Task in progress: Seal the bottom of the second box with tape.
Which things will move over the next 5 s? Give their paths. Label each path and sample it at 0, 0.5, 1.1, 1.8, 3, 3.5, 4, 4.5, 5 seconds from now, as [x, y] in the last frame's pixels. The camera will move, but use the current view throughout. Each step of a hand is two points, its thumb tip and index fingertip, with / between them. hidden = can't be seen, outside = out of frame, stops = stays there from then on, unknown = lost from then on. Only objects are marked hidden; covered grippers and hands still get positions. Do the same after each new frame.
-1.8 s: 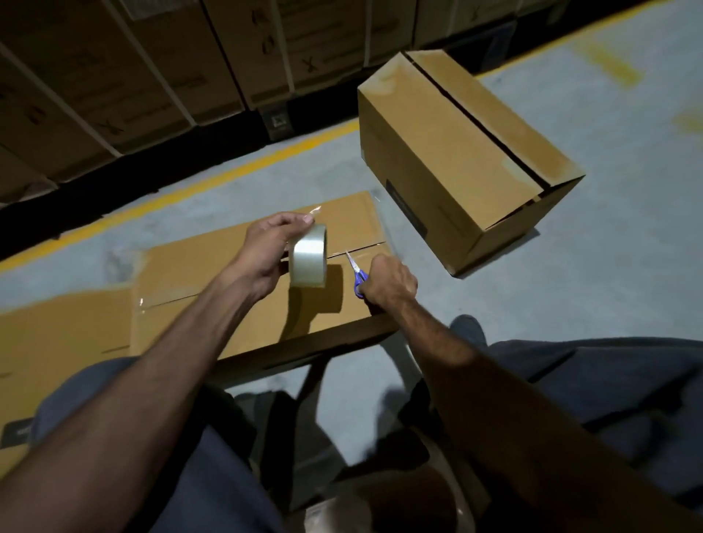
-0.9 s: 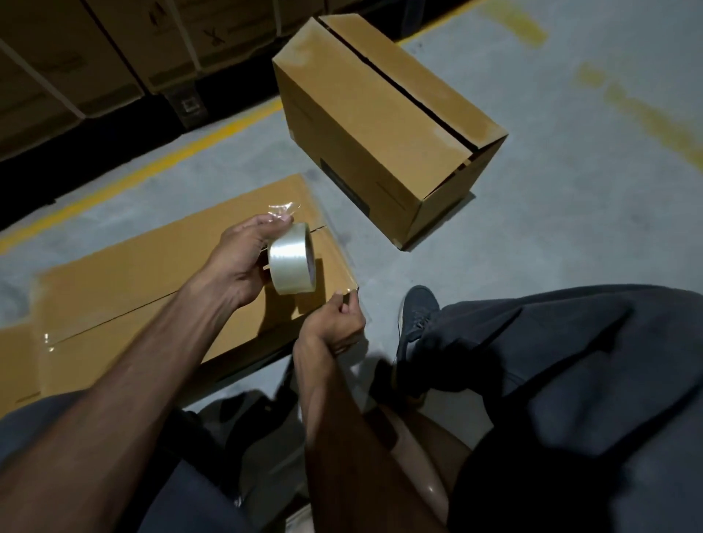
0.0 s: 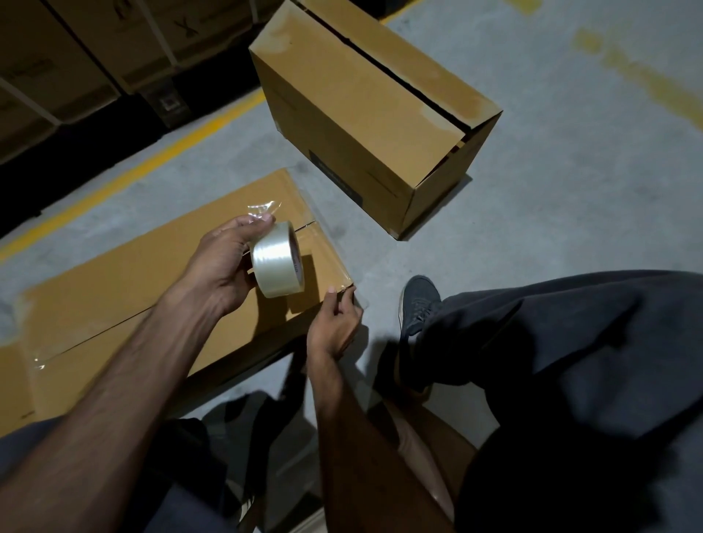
clear tape roll: [277, 260] [281, 261] [275, 258] [275, 256] [275, 255] [269, 253] [260, 249] [242, 206] [228, 205]
left hand: [277, 216]/[267, 225] [279, 219]/[272, 223] [274, 213]/[266, 220] [272, 213]/[266, 219] [274, 213]/[266, 221] [265, 209]/[258, 214] [257, 201]/[251, 209] [238, 158]/[236, 166] [219, 159]/[215, 169]

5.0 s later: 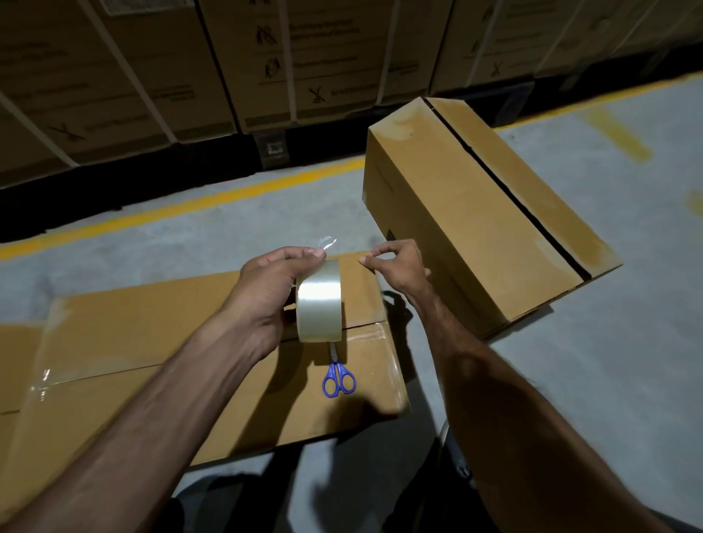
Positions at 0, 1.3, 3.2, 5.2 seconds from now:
clear tape roll: [320, 301] [320, 300] [320, 308] [292, 295]
left hand: [329, 248]/[322, 260] [329, 247]/[321, 256] [332, 258]/[324, 263] [300, 243]/[293, 252]
right hand: [357, 259]/[369, 260] [379, 268]/[381, 259] [407, 407]/[401, 417] [393, 309]/[400, 320]

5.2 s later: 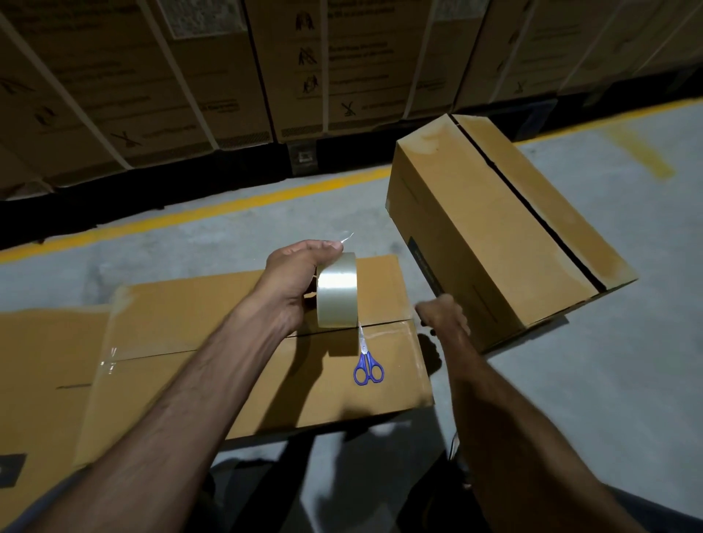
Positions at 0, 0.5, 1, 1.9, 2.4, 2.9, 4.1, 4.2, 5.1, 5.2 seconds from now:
clear tape roll: [337, 290] [191, 337] outside [61, 392] [66, 419] [0, 499] [39, 482] [53, 460] [190, 383] [190, 382]
cardboard box with taped seam: [264, 347] [264, 347] [248, 362] [379, 349] stops
left hand: [345, 246]/[340, 253] [195, 283]/[190, 293] outside [55, 334]/[51, 341] [68, 346]/[63, 360] [24, 396]/[4, 418] [88, 349]/[63, 319] [92, 328]/[73, 290] [213, 309]/[200, 295] [214, 313]/[200, 300]
right hand: [417, 311]/[423, 321] [262, 332]/[271, 306] [28, 433]/[50, 392] [145, 463]/[164, 405] [26, 440]/[57, 433] outside outside/[52, 496] [2, 471]/[69, 470] [169, 367]/[186, 383] [161, 365]/[188, 378]

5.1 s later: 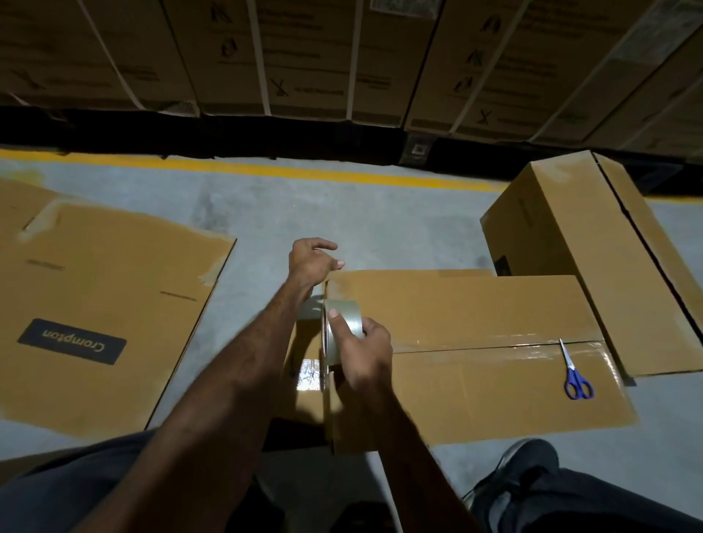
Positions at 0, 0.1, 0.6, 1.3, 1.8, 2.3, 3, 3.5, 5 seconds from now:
clear tape roll: [343, 327] [341, 326] [337, 324] [333, 327] [335, 331] [344, 407] [348, 502] [340, 509] [340, 504]
left hand: [343, 267]/[336, 251] [339, 271]/[331, 256] [333, 276]/[327, 264] [327, 287]/[316, 288] [344, 294]/[331, 295] [343, 290]/[333, 290] stops
right hand: [333, 308]/[334, 326] [328, 304]/[332, 322] [325, 297]/[336, 312] [320, 301]/[325, 325] [324, 311]/[325, 326] [343, 381]/[342, 403] [343, 457]/[337, 494] [334, 462]/[326, 509] [330, 464]/[329, 493]

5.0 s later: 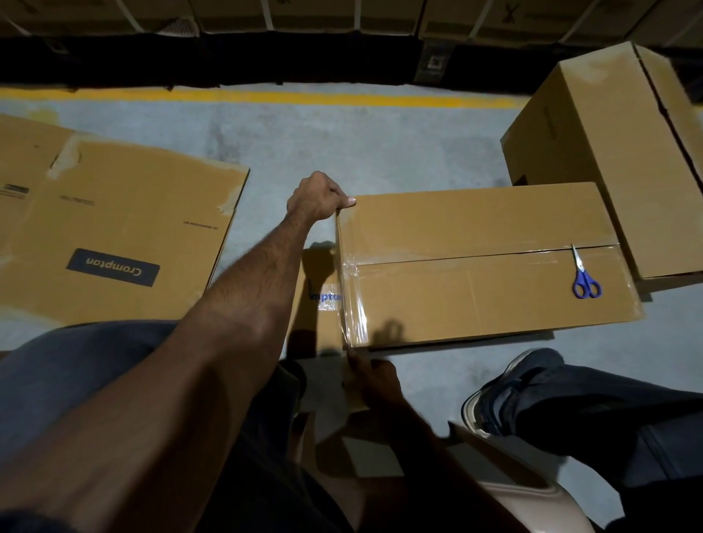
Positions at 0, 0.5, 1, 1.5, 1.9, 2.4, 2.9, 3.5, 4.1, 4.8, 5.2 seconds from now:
clear tape roll: [358, 382] [359, 383] [359, 384] [342, 333] [343, 334] [345, 332] [346, 334] [341, 335] [342, 332] [340, 349] [340, 352]
blue-handled scissors: [583, 278] [583, 278] [583, 278] [583, 278] [583, 278] [576, 261] [558, 265] [505, 277] [386, 318] [380, 312] [391, 326]
left hand: [355, 201]/[346, 203] [347, 201]/[324, 193] [374, 334]/[361, 335] [350, 306]/[329, 299] [355, 307]/[331, 302] [352, 313]/[330, 300] [355, 315]/[332, 300] [355, 317]/[334, 302] [353, 310]/[335, 299] [351, 318]/[341, 319] [344, 329]/[337, 321]
right hand: [348, 353]/[348, 374] [345, 354]/[356, 370] [356, 335]/[376, 352] [348, 292]/[361, 308] [464, 285]/[468, 298] [574, 272]/[581, 275] [542, 278]/[562, 291] [503, 295]/[520, 300] [398, 331]/[405, 338] [383, 328]/[397, 328] [388, 332]/[409, 342]

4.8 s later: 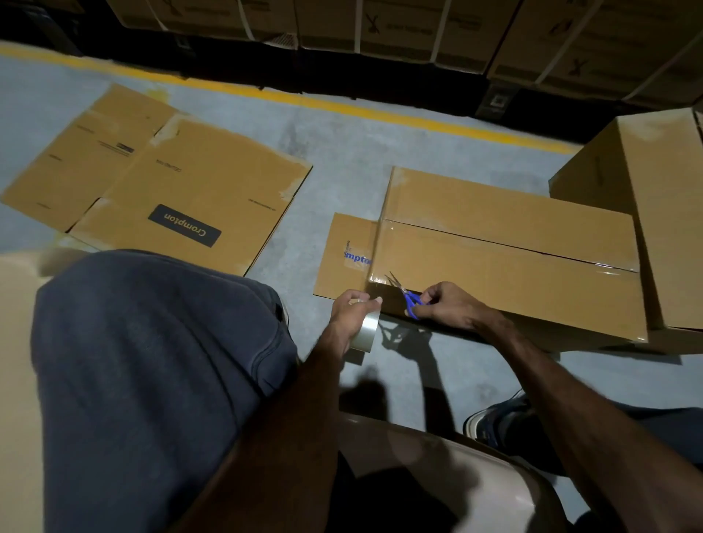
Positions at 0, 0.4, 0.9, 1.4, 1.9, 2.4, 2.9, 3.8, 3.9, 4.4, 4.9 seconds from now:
clear tape roll: [365, 326] [365, 329] [365, 331] [367, 331] [368, 332] [368, 333] [369, 333] [370, 333] [369, 333] [372, 333] [361, 342]
blue-handled scissors: [408, 298] [416, 309] [404, 308] [398, 305] [399, 306] [400, 306] [393, 302] [387, 303] [387, 302] [387, 301] [390, 316]
left hand: [380, 301]/[371, 301] [372, 309]/[367, 302] [370, 305]/[370, 305] [372, 307]/[371, 304] [372, 306]/[370, 304] [373, 306]/[370, 305] [373, 307]/[370, 306] [375, 307]/[372, 306] [374, 307]/[372, 305] [374, 308]/[371, 306] [369, 318]/[371, 316]
right hand: [408, 312]/[420, 317] [412, 315]/[428, 328] [407, 308]/[412, 325] [402, 309]/[404, 319] [406, 310]/[408, 320] [409, 316]/[415, 321] [398, 305]/[407, 316] [390, 306]/[395, 317] [389, 306]/[392, 316] [395, 306]/[401, 318] [403, 321]/[409, 329]

